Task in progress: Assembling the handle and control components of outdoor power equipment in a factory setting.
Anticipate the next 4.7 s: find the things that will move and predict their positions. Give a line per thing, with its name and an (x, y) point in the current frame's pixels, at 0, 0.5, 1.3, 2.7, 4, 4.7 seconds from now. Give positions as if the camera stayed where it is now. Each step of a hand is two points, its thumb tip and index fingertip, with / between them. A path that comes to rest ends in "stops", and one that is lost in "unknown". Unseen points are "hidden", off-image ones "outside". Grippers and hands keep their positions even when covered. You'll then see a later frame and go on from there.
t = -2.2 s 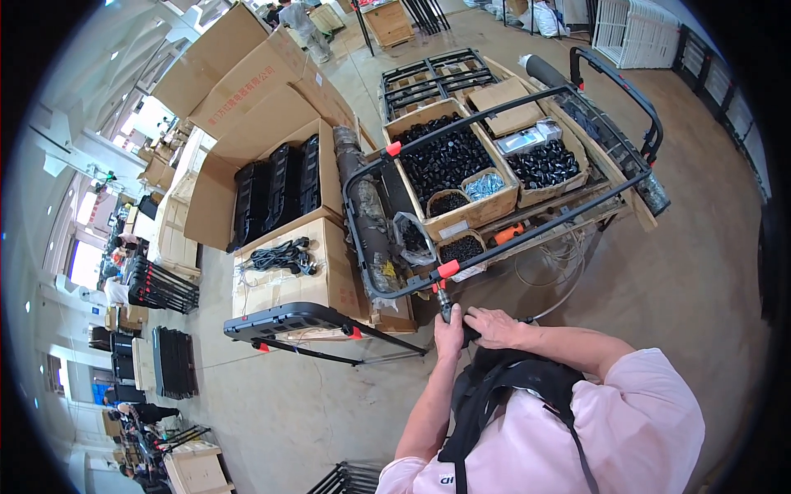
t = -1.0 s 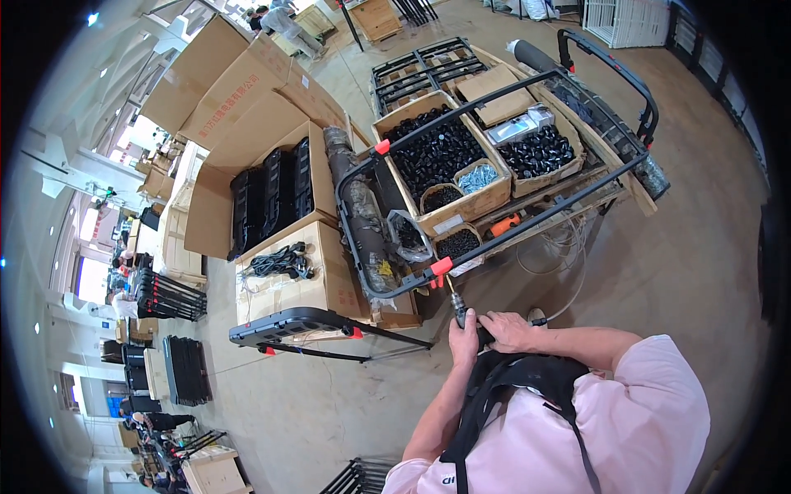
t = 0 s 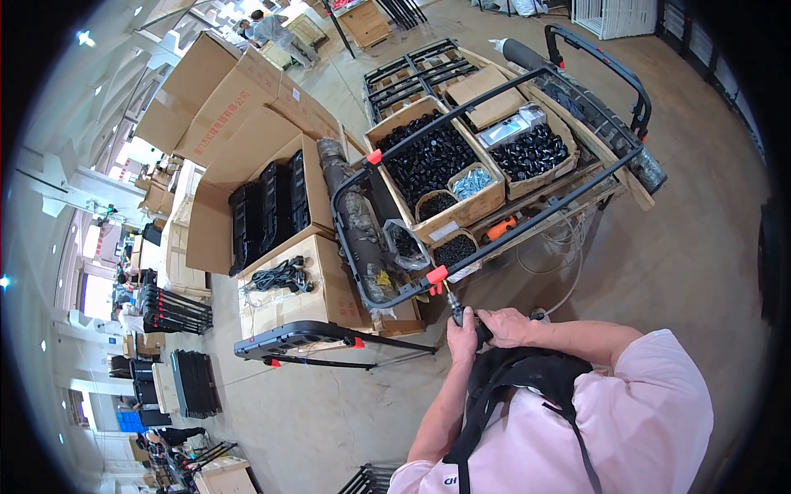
pneumatic screwdriver: (465, 319) (464, 314) (465, 319) (581, 202) hidden hidden
black round threaded foot: hidden hidden hidden hidden (526, 136) (526, 72)
black round threaded foot: hidden hidden hidden hidden (561, 142) (601, 153)
left hand: (467, 309)/(467, 319) (466, 303)/(465, 314) (471, 311)/(470, 320) (543, 176)/(539, 169) (526, 133)/(530, 133) (531, 73)/(528, 70)
right hand: (491, 342)/(483, 316) (489, 336)/(480, 309) (494, 342)/(485, 326) (585, 213)/(591, 199) (564, 142)/(558, 145) (598, 152)/(594, 154)

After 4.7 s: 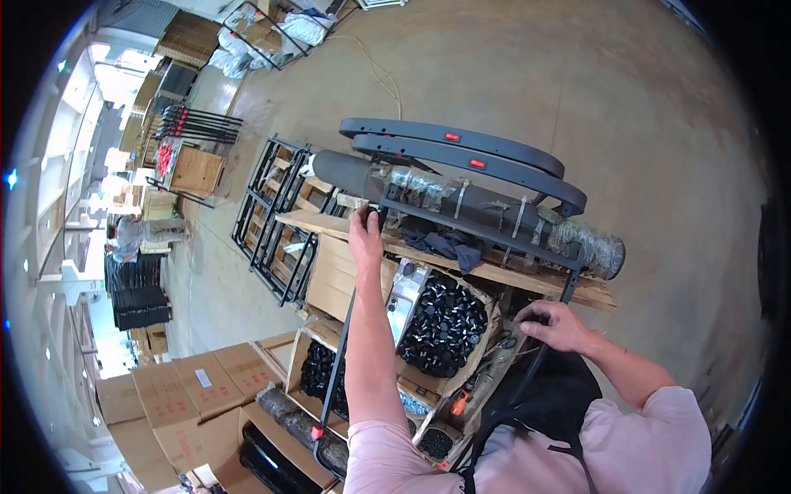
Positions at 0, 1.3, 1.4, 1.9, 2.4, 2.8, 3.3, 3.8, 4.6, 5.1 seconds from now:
black round threaded foot: (366, 214) (377, 207) (375, 208) (375, 207) (378, 210) (380, 207) (379, 208) (378, 209) (379, 209) (379, 202)
black round threaded foot: (528, 319) (581, 282) (578, 282) (581, 276) (584, 278) (582, 276) (585, 276) (583, 277) (582, 280) (584, 272)
left hand: (373, 214)/(367, 205) (376, 211)/(375, 197) (374, 211)/(375, 197) (377, 208)/(375, 196) stops
right hand: (524, 330)/(519, 321) (587, 293)/(579, 276) (584, 295)/(578, 277) (573, 282)/(581, 268) (584, 289)/(594, 275) (584, 288)/(585, 275) (582, 282)/(589, 271) (577, 284)/(591, 273) (576, 284)/(590, 269) (573, 277)/(595, 268)

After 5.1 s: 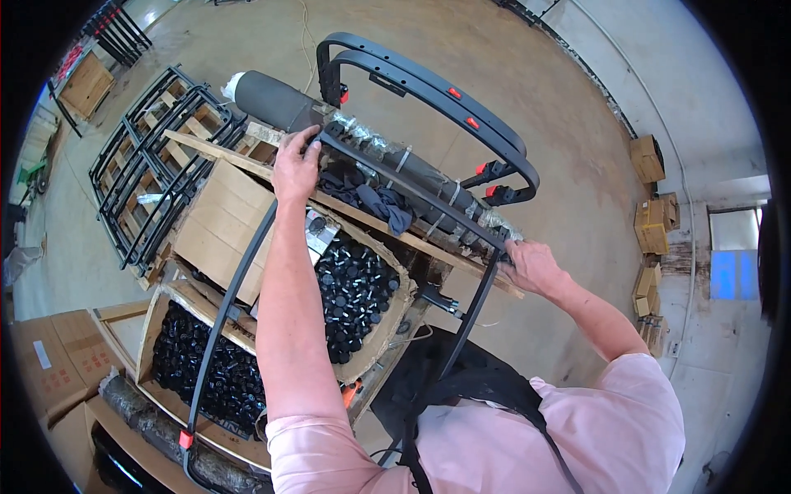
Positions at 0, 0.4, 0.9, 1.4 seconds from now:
left hand: (316, 147)/(312, 130) (332, 143)/(289, 128) (327, 145)/(285, 118) (307, 149)/(273, 125)

